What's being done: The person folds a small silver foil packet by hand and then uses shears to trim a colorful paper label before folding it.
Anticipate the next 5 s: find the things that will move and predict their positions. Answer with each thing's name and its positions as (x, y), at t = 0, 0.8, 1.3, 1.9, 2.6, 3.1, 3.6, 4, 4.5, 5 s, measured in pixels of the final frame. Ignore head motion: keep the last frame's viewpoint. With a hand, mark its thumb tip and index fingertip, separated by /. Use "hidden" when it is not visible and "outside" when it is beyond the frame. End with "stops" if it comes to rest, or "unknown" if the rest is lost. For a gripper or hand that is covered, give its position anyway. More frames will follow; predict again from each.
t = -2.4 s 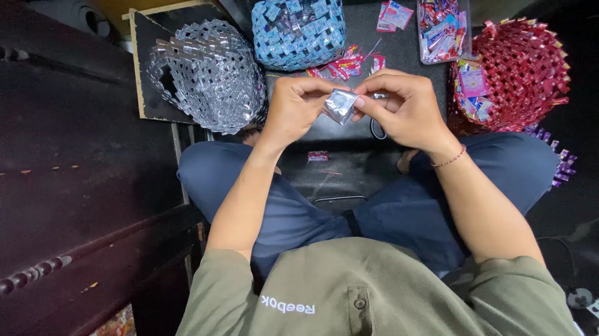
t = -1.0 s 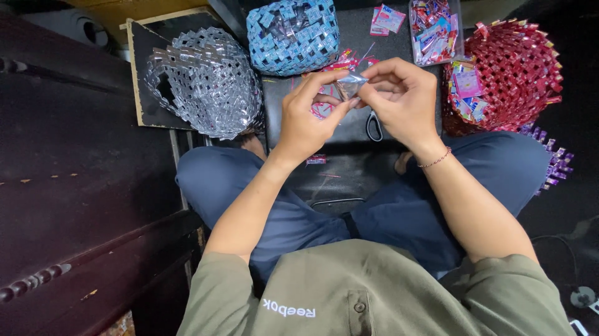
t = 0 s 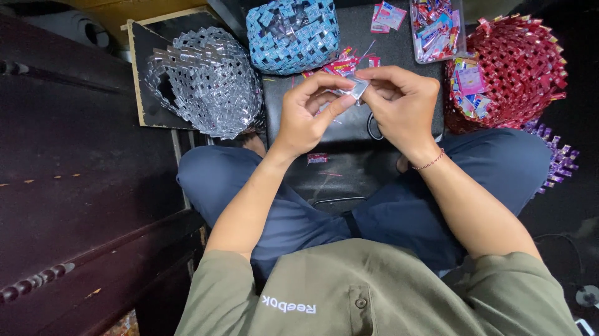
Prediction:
small silver foil packet: (354, 88) (352, 87) (344, 81) (343, 74) (347, 76) (343, 75) (341, 70) (337, 66) (337, 67) (341, 57)
left hand: (354, 100)/(353, 83) (345, 108)/(340, 92) (340, 99)/(333, 80) (343, 94)/(334, 63) (343, 94)/(330, 73) (336, 89)/(328, 75) (332, 82)/(325, 57) (327, 80)/(325, 71) (321, 69)/(328, 63) (331, 69)/(334, 60)
right hand: (365, 85)/(362, 76) (365, 86)/(362, 79) (360, 86)/(360, 75) (358, 83)/(368, 65) (356, 84)/(364, 55) (347, 87)/(356, 67) (356, 66)/(355, 65) (357, 87)/(351, 58) (353, 69)/(352, 63) (352, 63)/(352, 55)

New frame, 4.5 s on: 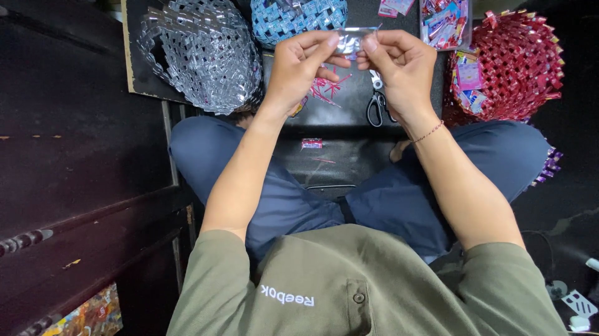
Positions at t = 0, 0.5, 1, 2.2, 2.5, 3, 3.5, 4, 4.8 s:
small silver foil packet: (352, 43) (357, 31) (354, 37) (358, 42) (351, 41) (355, 39) (347, 47) (343, 52) (353, 51)
left hand: (335, 43)/(342, 37) (345, 45)/(348, 35) (345, 50)/(347, 48) (343, 58)/(344, 54) (341, 57)/(341, 54) (343, 54)/(336, 36) (344, 50)/(346, 42) (333, 55)/(336, 51) (350, 59)/(354, 62)
right hand: (369, 46)/(368, 40) (369, 40)/(368, 31) (360, 49)/(353, 49) (375, 46)/(370, 44) (364, 45)/(363, 38) (364, 44)/(363, 38) (356, 51)/(355, 46) (353, 53)/(355, 49) (360, 62)/(361, 52)

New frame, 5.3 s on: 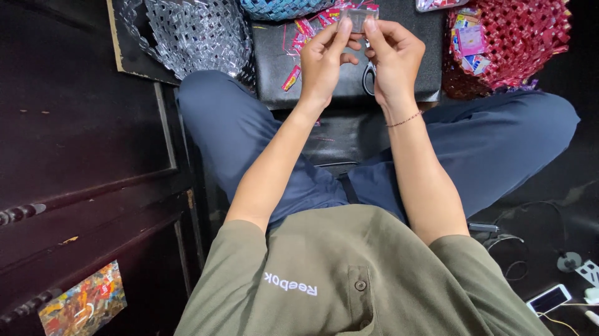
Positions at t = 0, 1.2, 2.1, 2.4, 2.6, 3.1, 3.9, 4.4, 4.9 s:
small silver foil packet: (358, 21) (368, 19) (380, 23) (377, 41) (379, 53) (379, 53) (377, 63) (369, 69) (366, 67)
left hand: (348, 27)/(359, 24) (366, 37)/outside (360, 28)/(373, 9) (358, 35)/(369, 20) (368, 46)/(371, 26) (367, 49)/(370, 40) (365, 58)/(371, 47) (363, 59)/(370, 45) (362, 61)/(366, 46)
right hand: (370, 26)/(366, 26) (389, 21)/(379, 27) (395, 33)/(396, 18) (391, 42)/(395, 29) (388, 51)/(394, 32) (381, 55)/(380, 45) (385, 62)/(386, 50) (381, 63)/(382, 49) (381, 63)/(376, 50)

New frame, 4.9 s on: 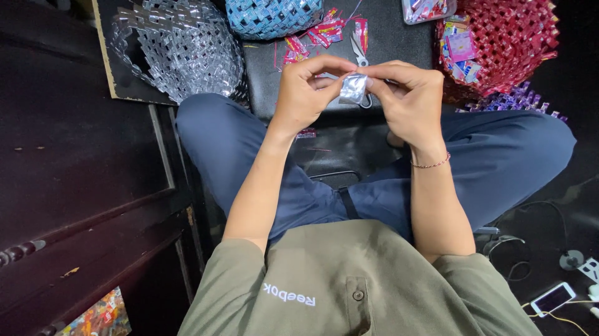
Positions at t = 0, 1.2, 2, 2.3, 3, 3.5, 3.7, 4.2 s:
small silver foil packet: (353, 89) (356, 64) (356, 70) (349, 72) (368, 87) (360, 60) stops
left hand: (348, 83)/(352, 69) (345, 75)/(353, 48) (347, 85)/(346, 64) (338, 79)/(345, 65) (352, 107)/(356, 90) (355, 86)/(351, 80) (351, 82)/(346, 79) (358, 82)/(359, 76)
right hand: (368, 85)/(362, 73) (358, 90)/(373, 42) (373, 89)/(374, 49) (368, 91)/(367, 54) (392, 81)/(381, 59) (359, 88)/(363, 79) (358, 85)/(363, 77) (368, 76)/(367, 75)

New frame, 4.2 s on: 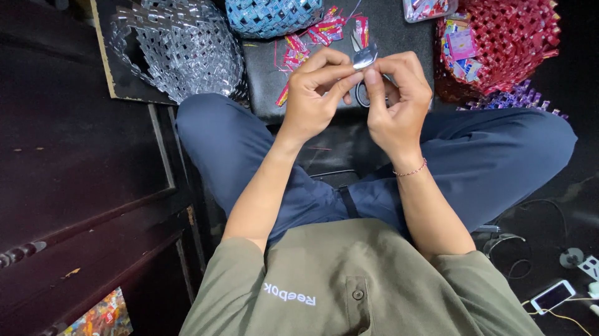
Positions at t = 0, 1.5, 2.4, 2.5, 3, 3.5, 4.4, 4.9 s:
small silver foil packet: (364, 58) (361, 54) (361, 53) (361, 52) (358, 52) (365, 53) (352, 67) (368, 77)
left hand: (359, 80)/(361, 75) (354, 70)/(354, 64) (356, 70)/(355, 65) (356, 71)/(355, 65) (355, 71)/(356, 62) (343, 64)/(345, 53) (344, 74)/(348, 59) (357, 86)/(361, 65)
right hand: (370, 74)/(368, 73) (363, 71)/(368, 61) (363, 71)/(366, 66) (363, 69)/(365, 66) (360, 74)/(363, 68) (372, 65)/(372, 62) (377, 82)/(369, 66) (383, 75)/(383, 66)

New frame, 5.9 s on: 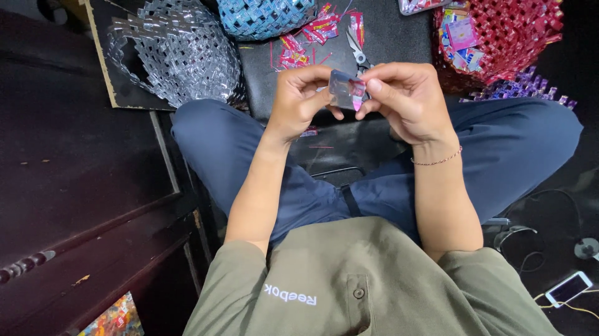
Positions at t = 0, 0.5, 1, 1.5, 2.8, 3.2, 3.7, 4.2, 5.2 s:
small silver foil packet: (346, 91) (349, 92) (353, 82) (359, 86) (341, 74) (348, 68) (347, 62) (345, 65) (335, 63)
left hand: (339, 93)/(342, 81) (344, 93)/(347, 86) (346, 86)/(347, 81) (348, 92)/(349, 89) (341, 83)/(345, 71) (342, 78)/(338, 65) (338, 71)/(332, 64) (335, 73)/(331, 64) (334, 68)/(324, 60)
right hand: (372, 86)/(364, 80) (364, 92)/(364, 85) (363, 85)/(364, 72) (369, 88)/(373, 74) (364, 82)/(365, 70) (351, 85)/(359, 71) (344, 79)/(364, 54) (345, 78)/(365, 55) (346, 78)/(358, 60)

